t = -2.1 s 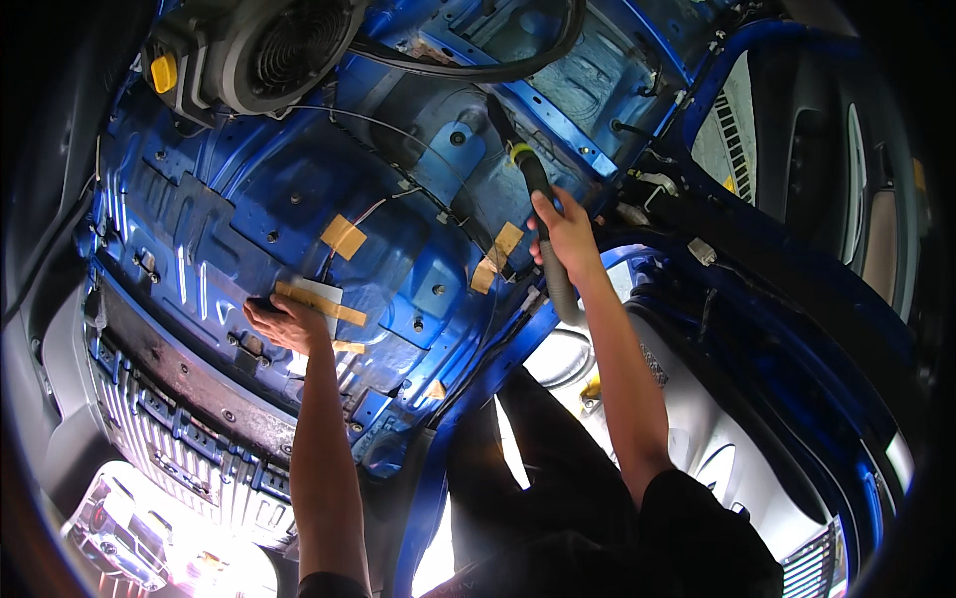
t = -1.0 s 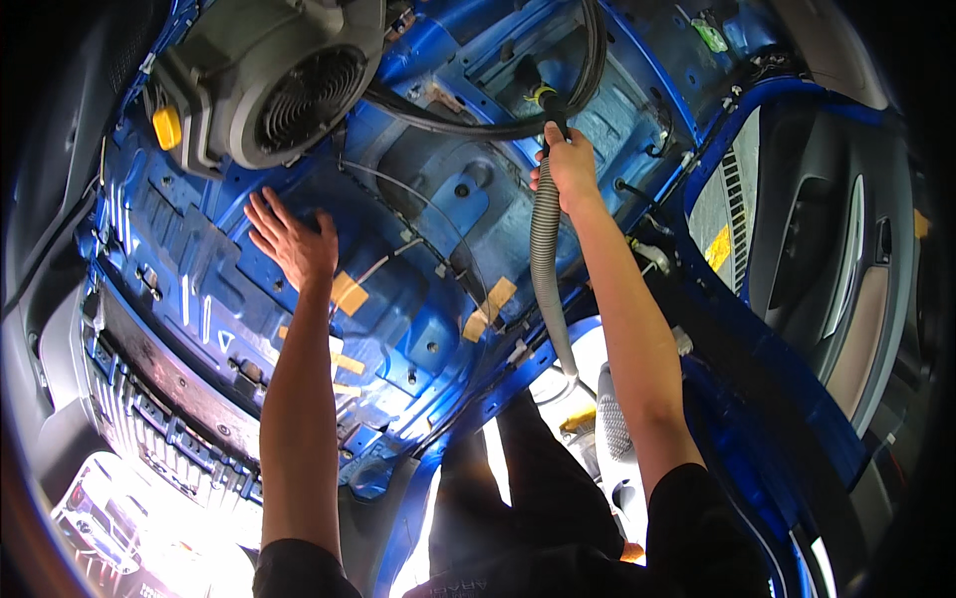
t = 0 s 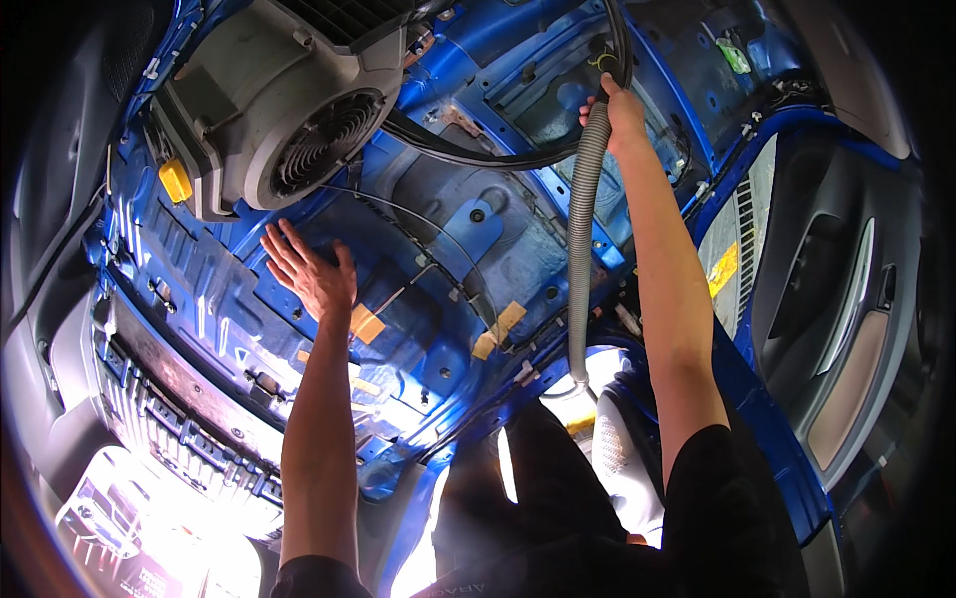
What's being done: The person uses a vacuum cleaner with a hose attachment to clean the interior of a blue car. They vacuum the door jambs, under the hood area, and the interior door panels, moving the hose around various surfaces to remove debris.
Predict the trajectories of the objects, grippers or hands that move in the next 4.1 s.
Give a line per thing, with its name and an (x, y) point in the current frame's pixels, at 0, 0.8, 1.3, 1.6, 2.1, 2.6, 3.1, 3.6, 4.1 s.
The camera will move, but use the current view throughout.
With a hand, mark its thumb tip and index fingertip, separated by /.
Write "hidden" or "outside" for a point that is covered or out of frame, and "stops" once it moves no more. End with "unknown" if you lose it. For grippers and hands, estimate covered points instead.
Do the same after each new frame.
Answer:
vacuum hose with black crevice nozzle: (605, 64) (657, 162) (597, 200) (610, 188) (617, 240) (637, 258) (638, 269) (637, 252) (648, 241)
right hand: (602, 73)/(595, 90) (643, 224)/(640, 222) (614, 246)/(602, 250) (632, 228)/(634, 226) (619, 283)/(626, 288) (630, 295)/(640, 298) (624, 301)/(621, 317) (629, 280)/(633, 288) (642, 277)/(652, 278)

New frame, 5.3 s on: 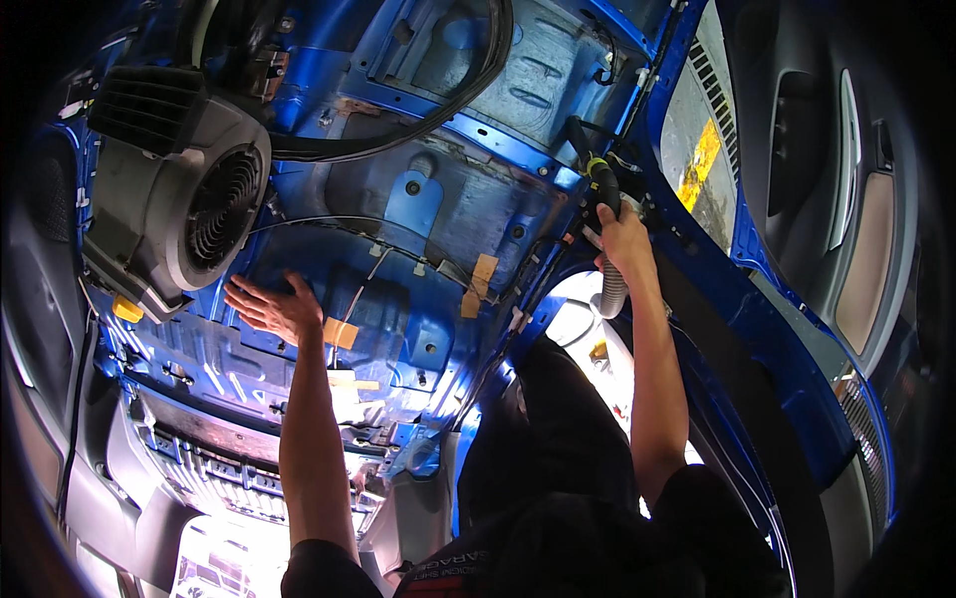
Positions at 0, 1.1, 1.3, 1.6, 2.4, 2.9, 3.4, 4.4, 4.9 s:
vacuum hose with black crevice nozzle: (596, 164) (590, 157) (600, 135) (603, 121) (634, 99) (584, 98) (613, 104) (595, 55) (599, 36)
right hand: (604, 208)/(611, 215) (583, 201)/(586, 193) (587, 172)/(592, 168) (595, 156)/(603, 155) (618, 128)/(632, 131) (582, 150)/(601, 145) (606, 138)/(614, 139) (580, 75)/(592, 81) (617, 61)/(628, 61)

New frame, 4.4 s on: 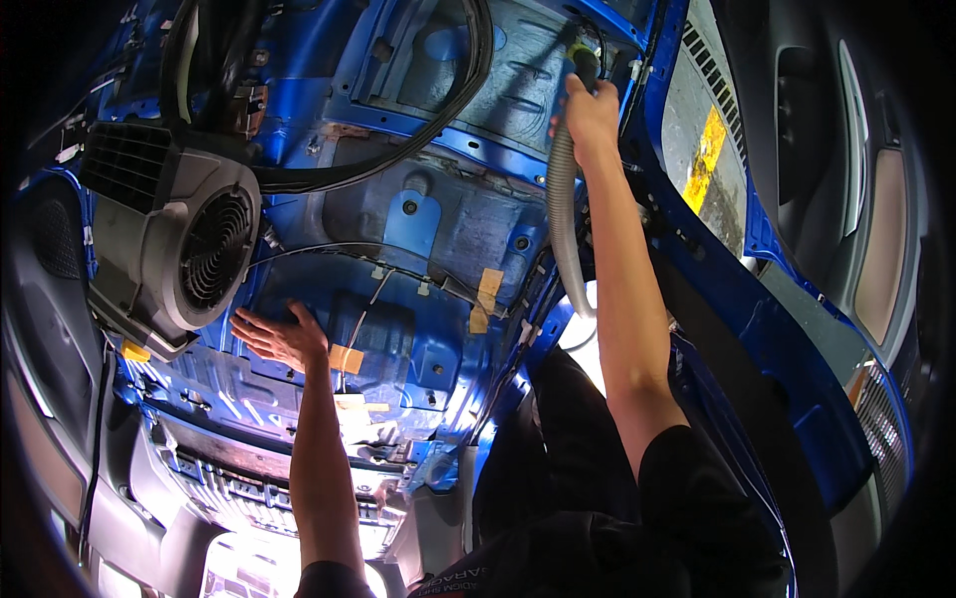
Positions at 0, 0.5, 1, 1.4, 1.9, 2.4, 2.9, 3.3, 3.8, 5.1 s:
vacuum hose with black crevice nozzle: (581, 52) (583, 31) (587, 35) (575, 49) (580, 64) (552, 76) (515, 79) (512, 84) (557, 94) (544, 133)
right hand: (567, 75)/(581, 80) (604, 55)/(617, 54) (621, 78)/(617, 46) (611, 104)/(597, 65) (599, 126)/(598, 83) (574, 129)/(581, 104) (548, 135)/(554, 112) (551, 143)/(553, 116) (576, 148)/(589, 127) (595, 186)/(606, 158)

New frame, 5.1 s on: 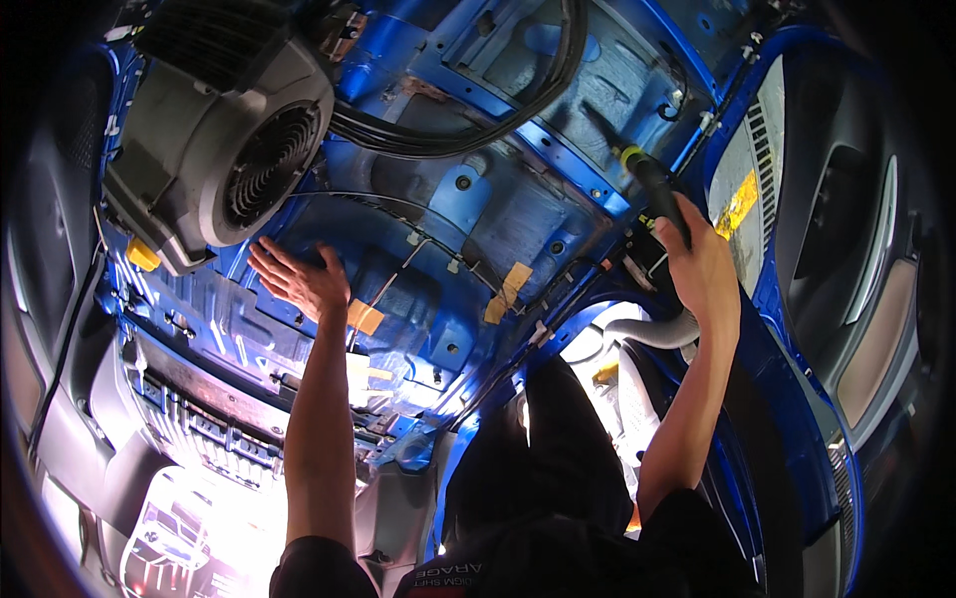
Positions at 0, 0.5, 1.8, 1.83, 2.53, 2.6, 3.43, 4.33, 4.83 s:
vacuum hose with black crevice nozzle: (630, 155) (537, 100) (488, 38) (473, 28) outside outside outside outside (564, 137)
right hand: (664, 218)/(675, 196) (583, 137)/(592, 116) (514, 127)/(527, 120) (504, 113)/(520, 105) outside outside outside outside/(639, 12) (556, 219)/(568, 206)

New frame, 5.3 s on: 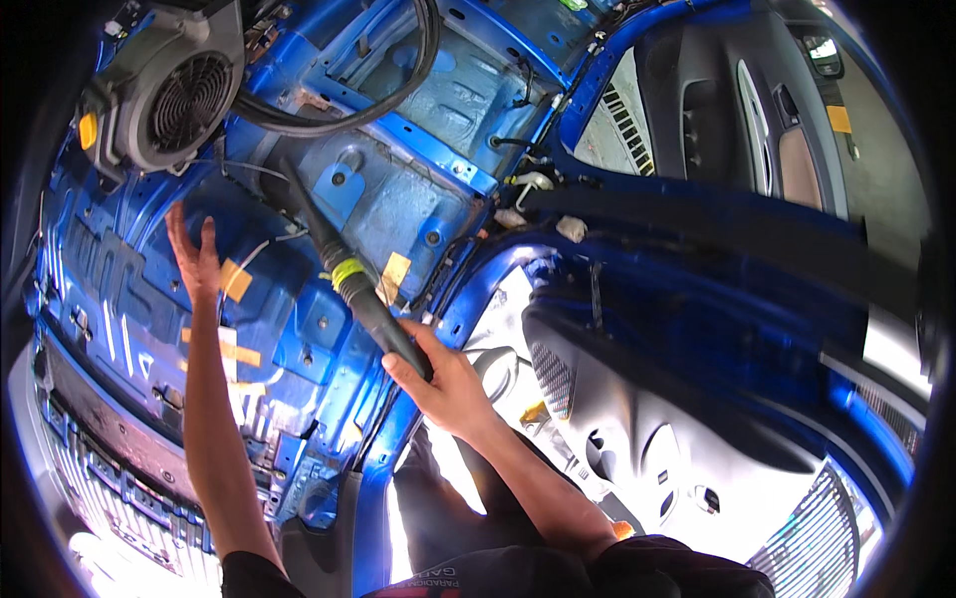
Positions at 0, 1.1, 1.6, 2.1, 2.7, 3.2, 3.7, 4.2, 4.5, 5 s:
vacuum hose with black crevice nozzle: (348, 274) (464, 525) (603, 492) (600, 473) (591, 463) (614, 501) (661, 556) (661, 574) (650, 583) (643, 586)
left hand: (208, 217)/(179, 199) (380, 420)/(393, 433) (472, 472)/(470, 466) (449, 506)/(443, 500) (410, 520)/(405, 515) (432, 527)/(424, 518) (473, 489)/(472, 485) (490, 506)/(487, 499) (570, 519)/(575, 507) (618, 506)/(649, 488)
right hand: (387, 358)/(398, 327) (500, 572)/(506, 543) (603, 537)/(619, 518) (601, 509)/(615, 494) (591, 492)/(610, 474) (600, 531)/(613, 522) (635, 592)/(652, 582) outside outside outside

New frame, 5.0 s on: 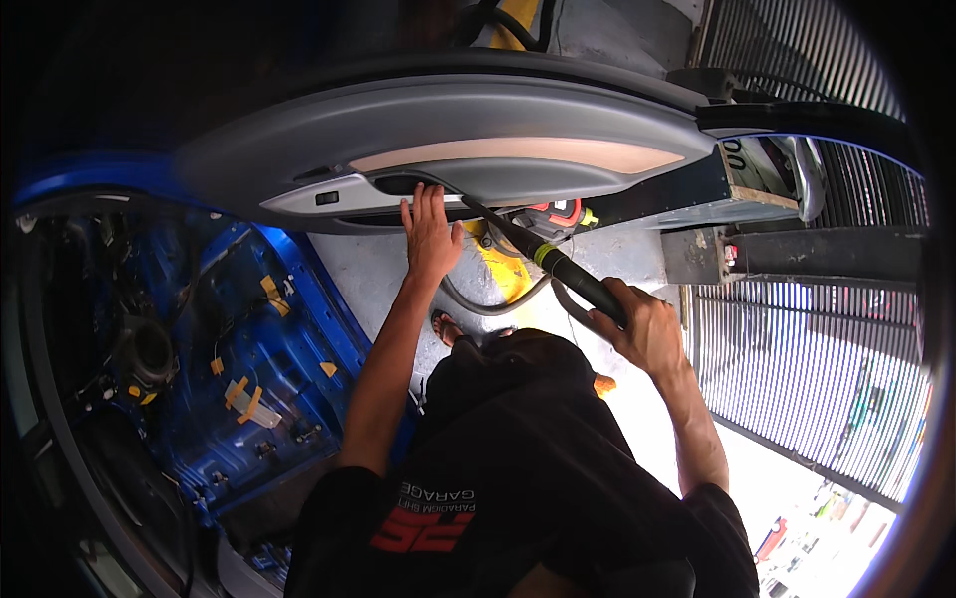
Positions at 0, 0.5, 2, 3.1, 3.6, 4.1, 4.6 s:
vacuum hose with black crevice nozzle: (544, 254) (667, 245) hidden (628, 318) (592, 310) (587, 303) (530, 256)
blue rear car door with grey inner panel: (448, 149) (448, 149) hidden (549, 273) (524, 546) (424, 547) (358, 513)
right hand: (598, 314)/(610, 286) (690, 305)/(700, 291) (614, 315)/(620, 312) (619, 330)/(623, 324) (606, 328)/(608, 318) (605, 330)/(609, 317) (564, 285)/(566, 271)

